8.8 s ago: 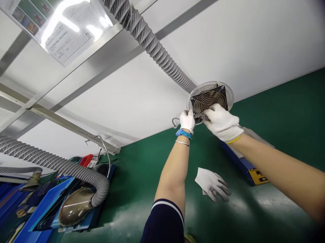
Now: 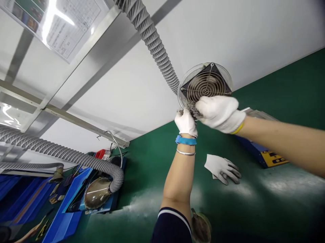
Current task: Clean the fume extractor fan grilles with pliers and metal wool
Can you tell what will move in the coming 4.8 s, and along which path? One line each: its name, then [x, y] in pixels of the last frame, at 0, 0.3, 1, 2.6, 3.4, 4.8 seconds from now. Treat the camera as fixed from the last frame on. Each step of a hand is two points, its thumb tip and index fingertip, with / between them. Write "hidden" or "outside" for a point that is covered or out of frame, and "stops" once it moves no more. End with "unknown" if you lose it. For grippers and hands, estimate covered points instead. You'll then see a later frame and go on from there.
metal wool ball: [194, 111] [194, 112] [190, 116] [199, 84] [217, 98] hidden
fume extractor fan with grille and clear hood: [205, 89] [208, 87] [201, 94] [195, 96] [200, 96] [207, 96]
left hand: [186, 103]/[187, 111] [188, 105]/[189, 112] [183, 105]/[184, 113] [181, 104]/[183, 113] [182, 108]/[185, 118] [188, 109]/[192, 118]
right hand: [205, 104]/[213, 104] [203, 107]/[210, 108] [201, 113]/[206, 111] [209, 87]/[199, 72] [206, 105]/[208, 95] unknown

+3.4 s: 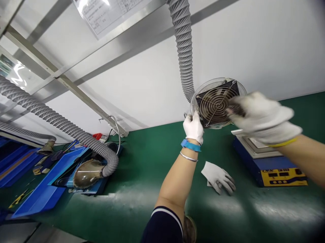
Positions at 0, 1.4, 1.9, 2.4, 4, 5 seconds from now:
metal wool ball: [234, 109] hidden [246, 121] [221, 133] [229, 128] hidden
fume extractor fan with grille and clear hood: [218, 103] [225, 105] [222, 107] [225, 111] [227, 108] [233, 103]
left hand: [198, 110]/[197, 121] [203, 113]/[204, 123] [204, 115]/[203, 125] [201, 118]/[202, 125] [204, 115]/[205, 123] [208, 111]/[210, 121]

